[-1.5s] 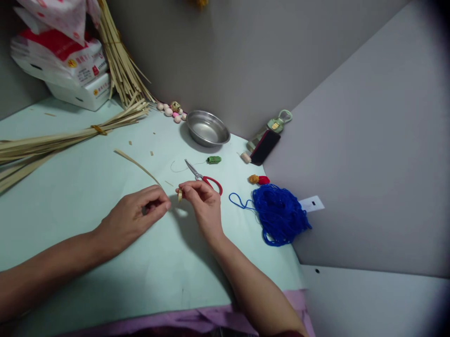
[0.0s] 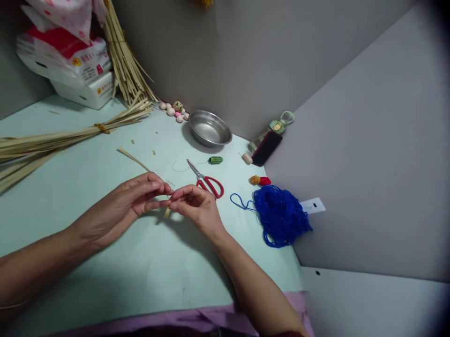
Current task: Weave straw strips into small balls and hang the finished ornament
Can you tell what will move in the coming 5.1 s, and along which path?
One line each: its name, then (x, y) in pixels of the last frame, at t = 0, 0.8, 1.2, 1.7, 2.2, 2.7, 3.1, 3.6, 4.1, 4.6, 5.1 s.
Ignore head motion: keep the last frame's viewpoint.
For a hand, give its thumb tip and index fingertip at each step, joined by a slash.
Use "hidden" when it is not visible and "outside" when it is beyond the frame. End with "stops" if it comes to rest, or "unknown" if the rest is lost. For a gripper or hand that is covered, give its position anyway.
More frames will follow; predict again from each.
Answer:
small woven straw ring: (167, 213) (177, 212) (174, 214) (177, 216) (166, 212) (164, 211) (168, 213) (174, 206) (175, 216) (172, 218) (172, 219)
left hand: (168, 185)/(165, 191) (172, 185)/(172, 189) (174, 199)/(171, 204) (175, 198)/(174, 199) (175, 199)/(170, 202) (177, 200)/(173, 201) (176, 203)/(178, 211) (181, 209)/(176, 201) (178, 203)/(177, 205) stops
right hand: (164, 205)/(174, 199) (168, 204)/(178, 201) (165, 211)/(176, 204) (166, 208)/(177, 203) (164, 211)/(176, 204) (164, 211)/(176, 203) (169, 207)/(180, 201) (167, 214)/(181, 204) (170, 206)/(182, 203) (176, 204)/(181, 203) (182, 203)/(168, 199)

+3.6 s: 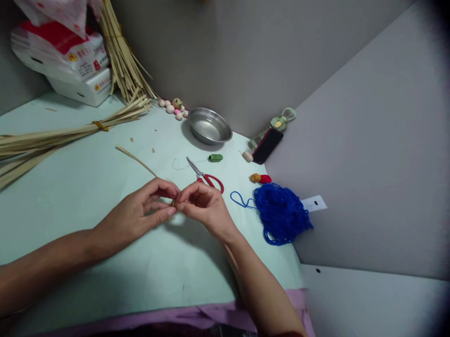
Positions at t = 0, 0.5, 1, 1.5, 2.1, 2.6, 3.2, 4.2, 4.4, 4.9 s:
small woven straw ring: (174, 204) (174, 213) (172, 216) (171, 217) (173, 201) (175, 211) (166, 213) (170, 208) (168, 211) (176, 195)
left hand: (180, 207)/(175, 198) (177, 201)/(177, 203) (176, 201)/(175, 202) (176, 199)/(175, 205) (172, 193)/(168, 200) (168, 196)/(162, 205) (167, 205)/(169, 211) (167, 198)/(170, 205) (168, 204)/(177, 207) (176, 202)/(172, 191)
right hand: (166, 212)/(181, 202) (168, 204)/(181, 201) (175, 202)/(180, 201) (181, 201)/(167, 197) (179, 195)/(178, 199) (174, 199)/(181, 200) (163, 208)/(174, 205) (170, 208)/(177, 201) (172, 213)/(181, 202) (169, 211)/(182, 199)

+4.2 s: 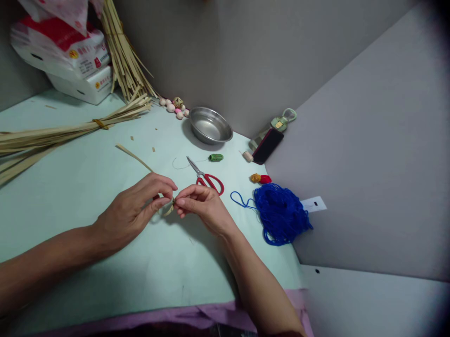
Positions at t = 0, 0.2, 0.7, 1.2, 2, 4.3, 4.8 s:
small woven straw ring: (170, 207) (169, 210) (176, 194) (172, 203) (169, 214) (208, 120) (207, 112)
left hand: (168, 197)/(170, 204) (168, 203)/(177, 207) (176, 201)/(172, 190) (174, 192)/(171, 194) (175, 201)/(175, 202) unknown
right hand: (170, 208)/(178, 201) (172, 212)/(182, 201) (169, 210)/(183, 198) (167, 206)/(175, 200) (178, 201)/(169, 200) (212, 126)/(212, 125) (156, 187)/(164, 177)

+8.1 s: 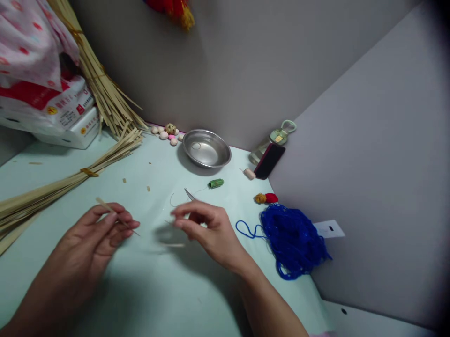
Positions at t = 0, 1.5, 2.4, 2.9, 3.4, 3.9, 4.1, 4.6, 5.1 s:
single straw strip: (120, 220) (162, 250) (161, 259) (163, 241) (153, 229) (160, 236) (161, 242) (162, 242) (159, 233)
left hand: (121, 210)/(120, 210) (160, 263)/(152, 263) (164, 256)/(163, 266) (158, 246)/(156, 251) (149, 233)/(150, 231) (157, 242)/(158, 249) (157, 246)/(160, 253) (161, 244)/(157, 253) (160, 242)/(156, 240)
right hand: (173, 218)/(168, 213) (151, 273)/(161, 249) (153, 241)/(164, 251) (160, 228)/(166, 230) (142, 252)/(147, 220) (147, 240)/(163, 240) (150, 243)/(165, 240) (150, 238)/(165, 237) (156, 229)/(160, 236)

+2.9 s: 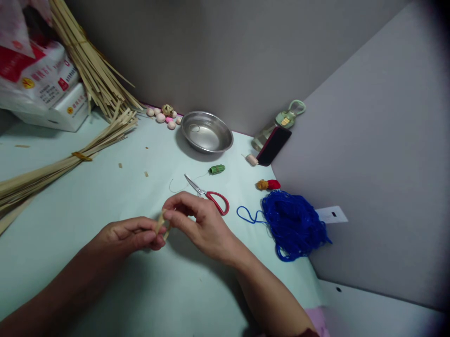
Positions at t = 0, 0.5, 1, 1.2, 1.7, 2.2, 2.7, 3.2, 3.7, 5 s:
single straw strip: (161, 226) (151, 214) (158, 220) (159, 226) (160, 226) (157, 218) (158, 225) (157, 218) (157, 228) (143, 202)
red-handled scissors: (206, 195) (206, 195) (206, 195) (206, 195) (206, 195) (206, 195) (206, 195) (206, 195) (206, 195) (195, 214)
left hand: (157, 231)/(155, 235) (146, 218)/(149, 216) (156, 227)/(158, 233) (156, 231)/(160, 237) (160, 228)/(157, 237) (158, 227)/(155, 224) (161, 232)/(155, 238) (156, 229)/(153, 228) (159, 229)/(155, 233) (140, 211)/(134, 214)
right hand: (157, 212)/(164, 215) (139, 236)/(144, 205) (143, 224)/(160, 225) (145, 228)/(162, 224) (146, 222)/(163, 221) (153, 214)/(157, 221) (155, 219)/(158, 224) (143, 226)/(149, 217) (142, 222)/(160, 221) (192, 248)/(189, 200)

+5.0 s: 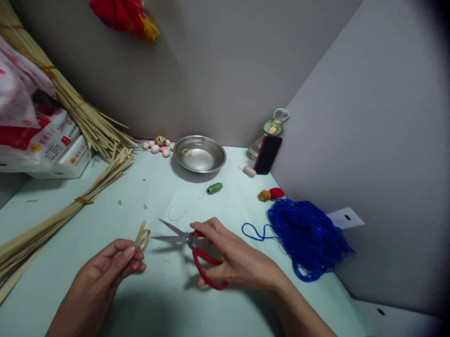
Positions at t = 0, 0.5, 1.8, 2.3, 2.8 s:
single straw strip: (142, 238) (156, 248) (163, 274) (162, 273) (163, 266)
red-handled scissors: (193, 244) (177, 265) (195, 236) stops
left hand: (139, 249)/(135, 252) (151, 254)/(148, 263) (159, 275)/(160, 289) (159, 275)/(158, 289) (155, 266)/(152, 278)
right hand: (196, 283)/(187, 229) (175, 294)/(174, 277) (149, 289)/(147, 285) (147, 293)/(155, 286) (149, 273)/(154, 273)

